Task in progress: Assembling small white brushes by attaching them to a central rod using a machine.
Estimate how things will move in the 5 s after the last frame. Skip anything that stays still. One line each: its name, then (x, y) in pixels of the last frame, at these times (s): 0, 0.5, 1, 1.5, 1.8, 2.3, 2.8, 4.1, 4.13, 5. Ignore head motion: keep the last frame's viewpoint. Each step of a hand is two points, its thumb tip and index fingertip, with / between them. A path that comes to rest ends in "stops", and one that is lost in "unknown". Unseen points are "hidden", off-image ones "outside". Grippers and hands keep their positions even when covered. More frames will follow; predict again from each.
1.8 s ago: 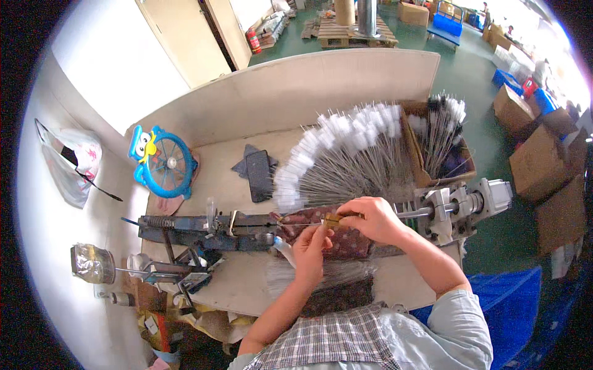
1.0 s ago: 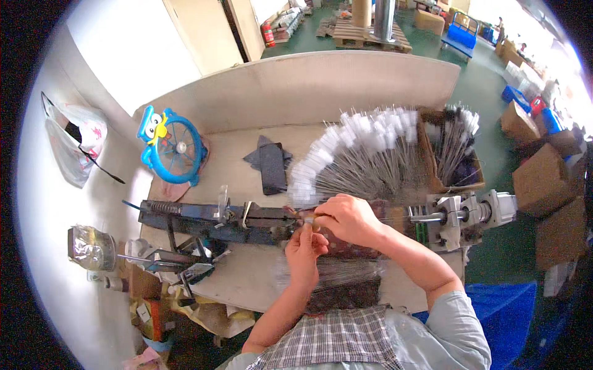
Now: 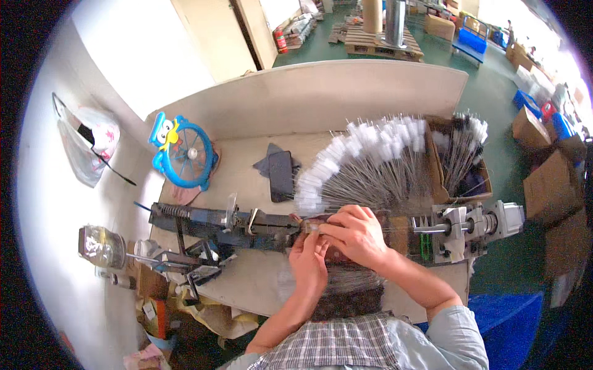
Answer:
left hand: (311, 233)/(313, 228) (312, 234)/(314, 230) (313, 232)/(314, 231) (312, 233)/(314, 233) (315, 233)/(315, 229) (314, 234)/(314, 231) (290, 236)/(312, 229) (247, 276)/(253, 274) (256, 272)/(263, 270) (355, 286)/(363, 287)
right hand: (329, 239)/(324, 229) (328, 238)/(326, 219) (326, 239)/(322, 226) (324, 239)/(320, 226) (329, 239)/(325, 226) (326, 239)/(323, 223) (345, 240)/(343, 235) (378, 267)/(376, 261) (378, 268)/(376, 262) (432, 210)/(427, 200)

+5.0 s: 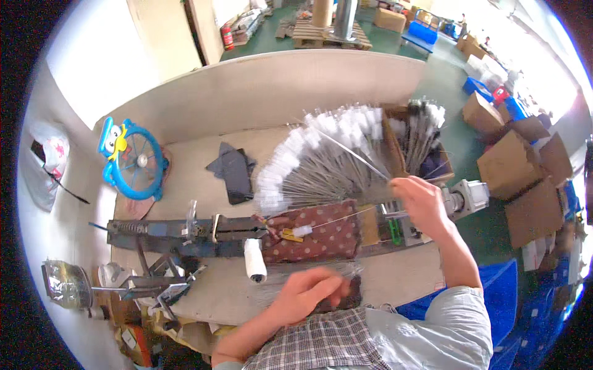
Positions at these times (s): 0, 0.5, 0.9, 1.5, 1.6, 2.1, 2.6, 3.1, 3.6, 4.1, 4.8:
yellow brass bristle clip: (292, 236) hidden hidden hidden hidden hidden (294, 248) (303, 223) (317, 236) (290, 225) hidden
white machine lever handle: (255, 260) (255, 260) (255, 260) (278, 257) (279, 257) (270, 253) (275, 255) stops
wire-stem white brush: (324, 223) (286, 198) hidden hidden hidden hidden hidden hidden hidden hidden hidden
wire-stem white brush: (354, 155) (310, 209) (345, 221) (336, 221) (342, 221) (315, 226) stops
tuft of white bristles: hidden hidden hidden hidden hidden hidden hidden (283, 249) (296, 224) (278, 228) (279, 229)
left hand: (336, 281)/(343, 281) (307, 204)/(307, 202) (288, 268)/(283, 263) (283, 252)/(277, 255) (280, 250)/(278, 248) (279, 258)/(272, 259) (190, 278)/(198, 278) (283, 255)/(287, 256) (298, 230)/(302, 229) (277, 233)/(286, 235) (276, 235)/(278, 230)
right hand: (400, 195)/(394, 186) (366, 219)/(365, 216) (276, 236)/(280, 232) (276, 232)/(279, 230) (283, 234)/(284, 233) (292, 250)/(279, 240) (306, 251)/(296, 246) (316, 227)/(311, 217) (332, 235)/(329, 226) (289, 228)/(288, 220) (291, 236)/(286, 221)

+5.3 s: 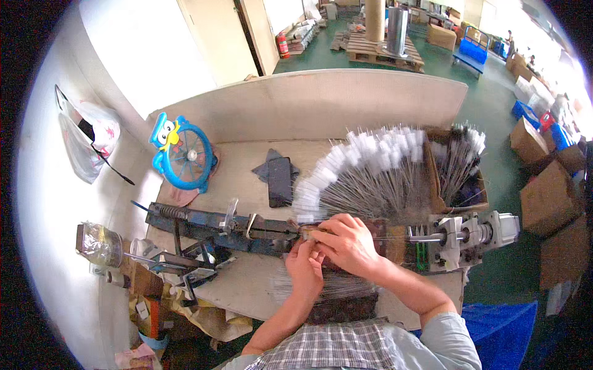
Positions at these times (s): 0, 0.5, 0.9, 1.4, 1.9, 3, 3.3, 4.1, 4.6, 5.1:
white machine lever handle: (304, 258) (304, 258) (304, 258) (304, 258) (304, 258) (304, 258) (304, 258) (280, 258) stops
wire-stem white brush: (345, 237) (345, 237) (345, 237) (345, 237) (345, 237) (345, 237) (345, 237) (345, 237) (391, 247) hidden
wire-stem white brush: hidden hidden hidden hidden hidden hidden hidden hidden (380, 210) (371, 239)
left hand: (309, 241)/(310, 240) (307, 240)/(312, 240) (313, 241)/(313, 238) (312, 241)/(312, 238) (311, 239)/(315, 234) (179, 290)/(186, 288) (180, 290)/(189, 289) (267, 245)/(293, 254) (393, 257)/(394, 248) (355, 248)/(358, 237)
right hand: (323, 246)/(318, 233) (323, 245)/(322, 229) (327, 247)/(323, 233) (326, 246)/(321, 234) (330, 245)/(328, 232) (366, 276)/(368, 275) (372, 273)/(374, 268) (380, 281)/(376, 273) (422, 234)/(414, 223) (391, 237)/(390, 234)

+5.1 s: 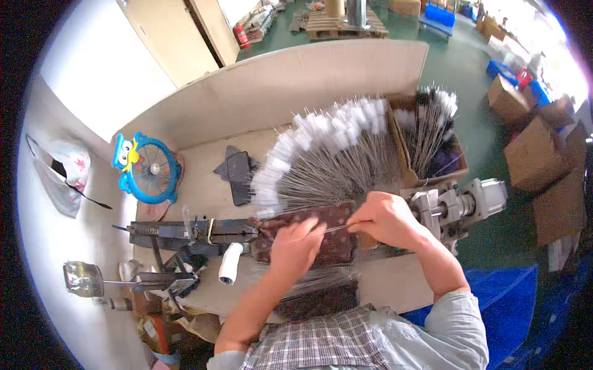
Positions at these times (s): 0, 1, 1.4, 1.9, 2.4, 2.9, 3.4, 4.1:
yellow brass bristle clip: hidden hidden (284, 237) (289, 251) (297, 256) (300, 257) (293, 261) (319, 232)
white machine lever handle: (230, 263) (269, 260) (261, 256) (263, 260) stops
wire-stem white brush: (332, 228) (329, 226) (316, 225) stops
left hand: (320, 238)/(322, 226) (271, 254)/(271, 254) (277, 255)/(272, 257) (198, 278)/(205, 278) (187, 310)/(184, 310) (206, 272)/(216, 271) (211, 271)/(216, 272) (303, 234)/(308, 233)
right hand: (353, 224)/(353, 220) (269, 239)/(270, 235) (294, 239)/(291, 234) (298, 255)/(293, 247) (306, 256)/(297, 249) (315, 254)/(303, 249) (313, 258)/(293, 252) (329, 234)/(324, 224)

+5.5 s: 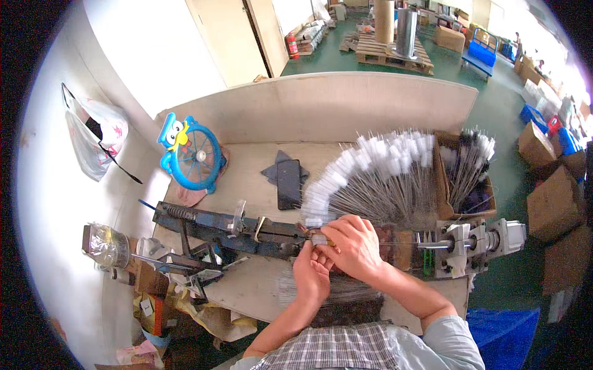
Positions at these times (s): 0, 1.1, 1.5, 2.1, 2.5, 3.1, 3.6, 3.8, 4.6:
black cutter lever: (198, 290) (198, 290) (198, 290) (198, 290) (198, 290) (198, 290) (198, 290) (180, 290) (195, 293)
left hand: (302, 242)/(316, 240) (299, 244)/(314, 240) (302, 243)/(315, 240) (319, 244)/(318, 239) (322, 243)/(320, 237) (293, 251)/(318, 242) (215, 284)/(224, 284) (172, 292)/(183, 292) (318, 262)/(317, 260)
right hand: (324, 247)/(326, 231) (318, 251)/(316, 234) (329, 252)/(327, 234) (333, 251)/(329, 238) (336, 251)/(333, 237) (357, 259)/(352, 251) (360, 285)/(358, 278) (350, 291)/(353, 284) (373, 281)/(378, 278)

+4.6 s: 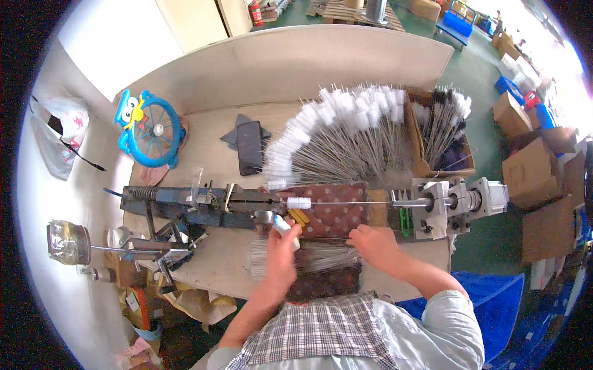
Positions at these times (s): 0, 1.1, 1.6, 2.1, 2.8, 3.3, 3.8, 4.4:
yellow brass bristle clip: (298, 216) (298, 216) (298, 216) (298, 216) hidden hidden (299, 213) (307, 225)
white machine lever handle: (285, 231) (238, 228) (238, 228) (238, 228) (238, 228) (283, 232) (277, 226) (281, 228)
wire-stem white brush: (328, 203) (322, 169) hidden hidden hidden hidden hidden hidden
thin metal wire: hidden hidden hidden (356, 177) (349, 206) (351, 204) (333, 202) (333, 202)
left hand: (290, 227)/(290, 225) (370, 180)/(369, 180) (335, 234)/(338, 225) (312, 249)/(312, 242) (288, 249)/(290, 244) (286, 227)/(280, 239) (295, 227)/(289, 226) (197, 244)/(208, 244)
right hand: (351, 245)/(356, 242) (367, 253)/(365, 247) (379, 241)/(377, 236) (380, 200)/(379, 195) (285, 208)/(288, 207) (282, 206)/(290, 205) (308, 232)/(302, 218) (311, 231)/(307, 216)

